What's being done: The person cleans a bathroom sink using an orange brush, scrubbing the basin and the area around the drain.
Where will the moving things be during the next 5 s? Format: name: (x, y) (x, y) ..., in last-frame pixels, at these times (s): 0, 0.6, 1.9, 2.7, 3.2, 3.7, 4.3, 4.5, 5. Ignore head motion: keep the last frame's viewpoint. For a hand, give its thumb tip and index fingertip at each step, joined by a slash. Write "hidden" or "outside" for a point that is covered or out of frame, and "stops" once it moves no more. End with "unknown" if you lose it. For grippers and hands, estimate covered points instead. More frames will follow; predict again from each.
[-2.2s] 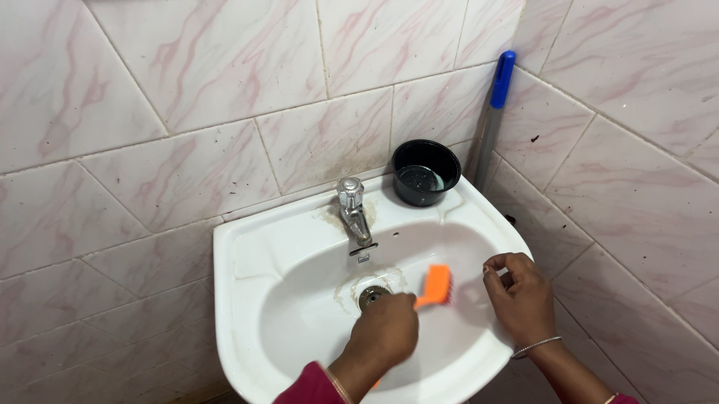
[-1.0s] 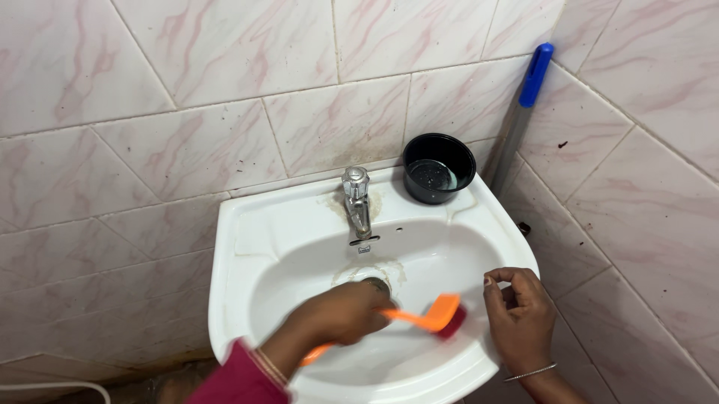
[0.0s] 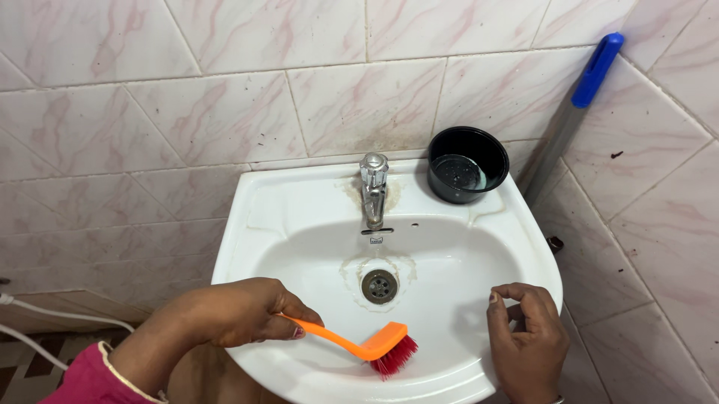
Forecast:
orange scrub brush with red bristles: (331, 337) (337, 329) (379, 317) (390, 306) (403, 302) (353, 295) (363, 285) (411, 290) (385, 283)
left hand: (302, 335)/(322, 324) (305, 327)/(323, 317) (358, 321)/(372, 308) (372, 310)/(375, 307) (377, 312)/(378, 312) (331, 295)/(335, 296) (346, 295)/(348, 298) (394, 313)/(395, 313) (369, 303)/(369, 306)

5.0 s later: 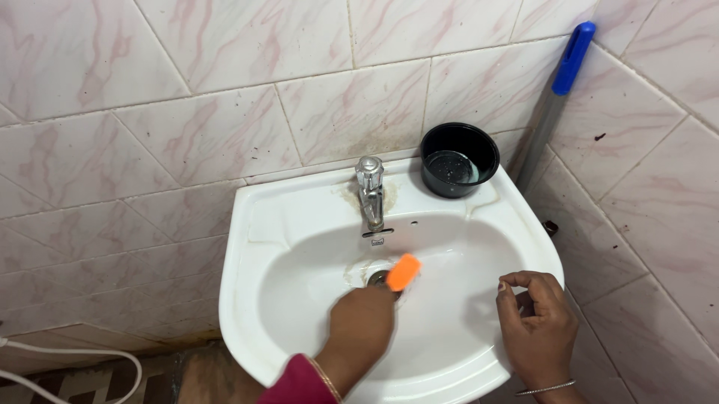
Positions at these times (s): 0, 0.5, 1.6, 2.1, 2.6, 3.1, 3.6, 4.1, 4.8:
orange scrub brush with red bristles: (392, 285) (363, 299) (377, 302) (350, 335) (343, 329) (349, 338) (360, 337) (418, 320) (468, 246)
left hand: (379, 306)/(379, 310) (341, 307)/(344, 309) (358, 303)/(359, 302) (332, 335)/(334, 338) (311, 346)/(314, 348) (325, 337)/(336, 332) (340, 357)/(342, 355) (448, 352)/(421, 311) (323, 294)/(295, 264)
right hand: (503, 288)/(506, 284) (502, 287)/(507, 285) (507, 289)/(508, 287) (504, 290)/(508, 287) (506, 289)/(507, 286) (507, 288)/(509, 286) (501, 289)/(504, 288) (427, 322)/(418, 303) (489, 257)/(474, 240)

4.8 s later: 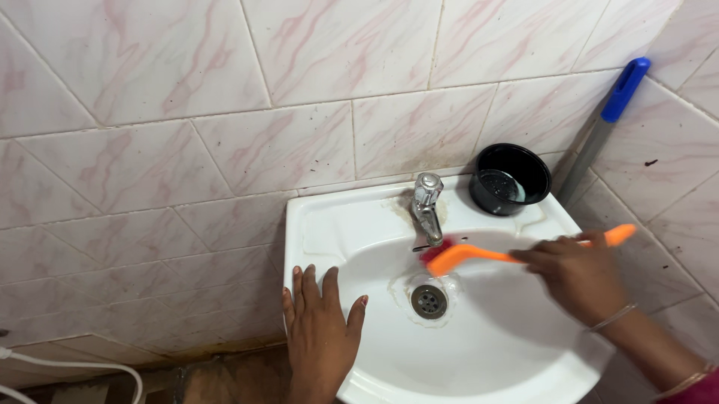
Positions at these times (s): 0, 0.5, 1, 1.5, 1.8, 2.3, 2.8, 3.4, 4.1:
orange scrub brush with red bristles: (503, 257) (504, 253) (545, 255) (554, 256) (545, 253) (543, 259) (537, 257) (496, 218) (484, 223)
right hand: (524, 268)/(510, 251) (524, 267)/(514, 249) (564, 273)/(557, 259) (574, 275)/(565, 254) (554, 271)/(547, 253) (550, 271)/(544, 256) (550, 270)/(545, 255) (511, 226)/(507, 224) (495, 235)/(492, 231)

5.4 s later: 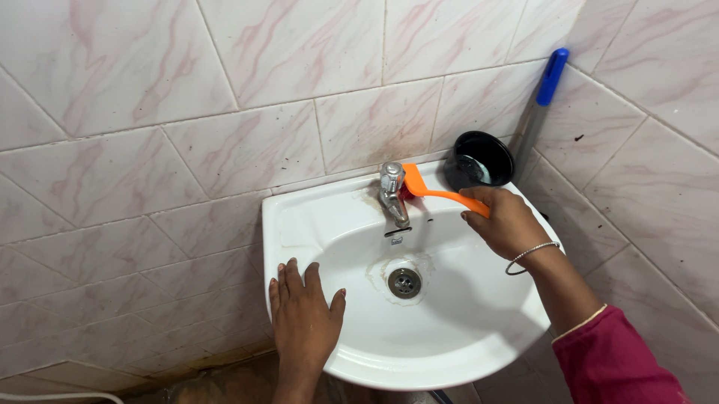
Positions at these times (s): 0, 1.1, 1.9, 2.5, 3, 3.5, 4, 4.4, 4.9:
orange scrub brush with red bristles: (452, 195) (457, 214) (455, 208) (457, 208) (458, 202) (454, 198) (453, 199) (457, 203) (451, 197)
right hand: (466, 216)/(467, 194) (479, 233)/(477, 210) (472, 226)/(473, 204) (479, 227)/(477, 205) (479, 222)/(476, 203) (477, 217)/(476, 198) (473, 218)/(474, 199) (480, 221)/(479, 202) (474, 216)/(474, 196)

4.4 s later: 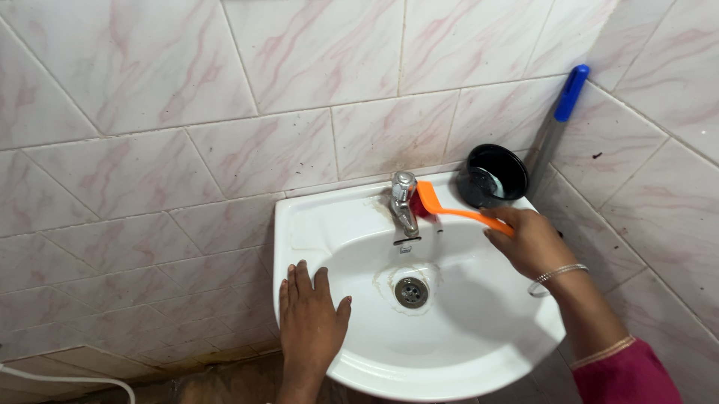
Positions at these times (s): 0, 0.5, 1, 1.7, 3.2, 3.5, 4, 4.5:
orange scrub brush with red bristles: (464, 213) (459, 207) (455, 207) (466, 232) (440, 314) (466, 304) (383, 262) (336, 243)
left hand: (347, 301)/(319, 268) (346, 301)/(319, 268) (347, 301)/(320, 269) (346, 299)/(319, 267) (347, 299)/(320, 267) (347, 298)/(320, 266) (324, 295)/(318, 269) (325, 293)/(320, 273)
right hand: (487, 232)/(487, 213) (481, 226)/(481, 207) (475, 229)/(473, 204) (487, 257)/(482, 227) (468, 324)/(457, 306) (489, 320)/(479, 300) (410, 290)/(397, 262) (358, 255)/(351, 238)

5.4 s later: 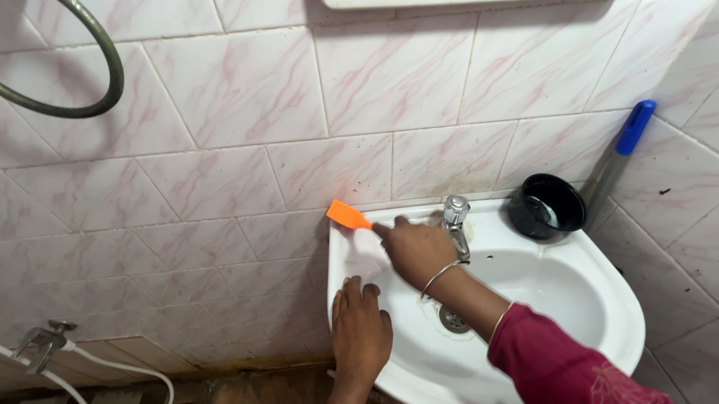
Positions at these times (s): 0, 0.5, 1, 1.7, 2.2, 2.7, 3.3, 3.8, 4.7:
orange scrub brush with red bristles: (370, 226) (402, 231) (424, 241) (423, 267) (431, 277) (447, 267) (423, 283) (449, 263) (440, 284)
right hand: (386, 247)/(378, 230) (414, 250)/(412, 234) (440, 266)/(437, 249) (439, 304)/(435, 273) (455, 310)/(445, 278) (464, 306)/(457, 275) (448, 315)/(438, 282) (464, 294)/(457, 266) (457, 314)/(452, 283)

